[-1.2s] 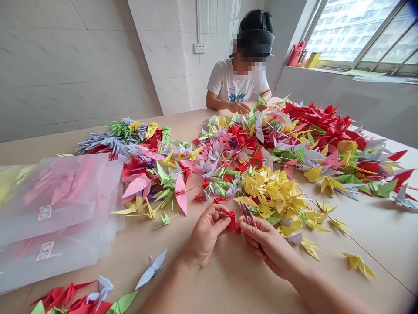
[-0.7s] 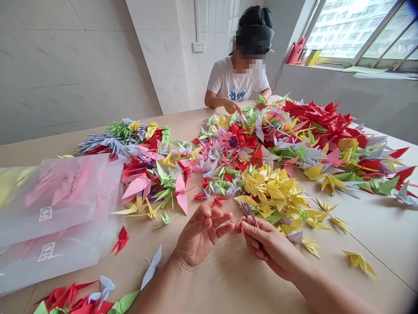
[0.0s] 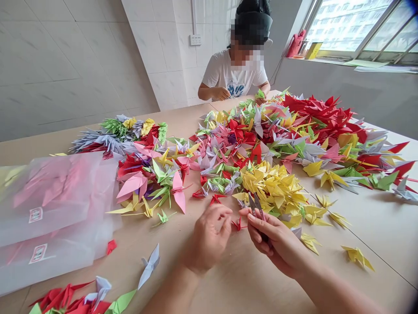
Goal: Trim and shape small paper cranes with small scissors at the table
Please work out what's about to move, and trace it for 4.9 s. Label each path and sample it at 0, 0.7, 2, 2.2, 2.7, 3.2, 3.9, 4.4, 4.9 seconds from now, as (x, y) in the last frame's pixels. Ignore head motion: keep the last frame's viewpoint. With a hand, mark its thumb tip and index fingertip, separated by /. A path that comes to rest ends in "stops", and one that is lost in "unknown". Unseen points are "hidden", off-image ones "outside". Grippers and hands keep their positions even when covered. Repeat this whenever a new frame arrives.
small metal scissors: (257, 209) (255, 212) (257, 214) (255, 217) (257, 215) (255, 215) (246, 231) (245, 224) (244, 228)
small red paper crane: (217, 198) (232, 206) (238, 219) (237, 223) (237, 218) (236, 219) (230, 237) (238, 231) (235, 235)
left hand: (228, 218)/(232, 212) (223, 211)/(225, 211) (232, 214)/(234, 204) (233, 217)/(231, 204) (231, 218)/(230, 208) (235, 221)/(233, 208) (232, 219)/(231, 224) (233, 220)/(231, 226) (235, 223)/(233, 226)
right hand: (249, 214)/(241, 215) (247, 218)/(239, 220) (244, 221)/(245, 228) (243, 223)/(238, 227) (243, 219)/(237, 222) (243, 219)/(248, 230) (234, 238)/(231, 250) (237, 232)/(239, 244) (234, 238)/(236, 252)

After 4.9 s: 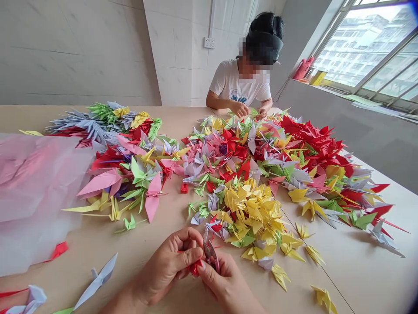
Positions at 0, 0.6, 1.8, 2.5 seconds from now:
small metal scissors: (211, 255) (211, 256) (218, 245) (224, 249)
small red paper crane: (195, 267) (198, 259) (207, 242) (210, 250)
left hand: (202, 248)/(200, 249) (199, 246)/(201, 239) (205, 253)/(210, 240) (209, 260)/(213, 245)
right hand: (197, 266)/(197, 281) (198, 264)/(200, 282) (211, 238)/(210, 251) (211, 249)/(210, 264)

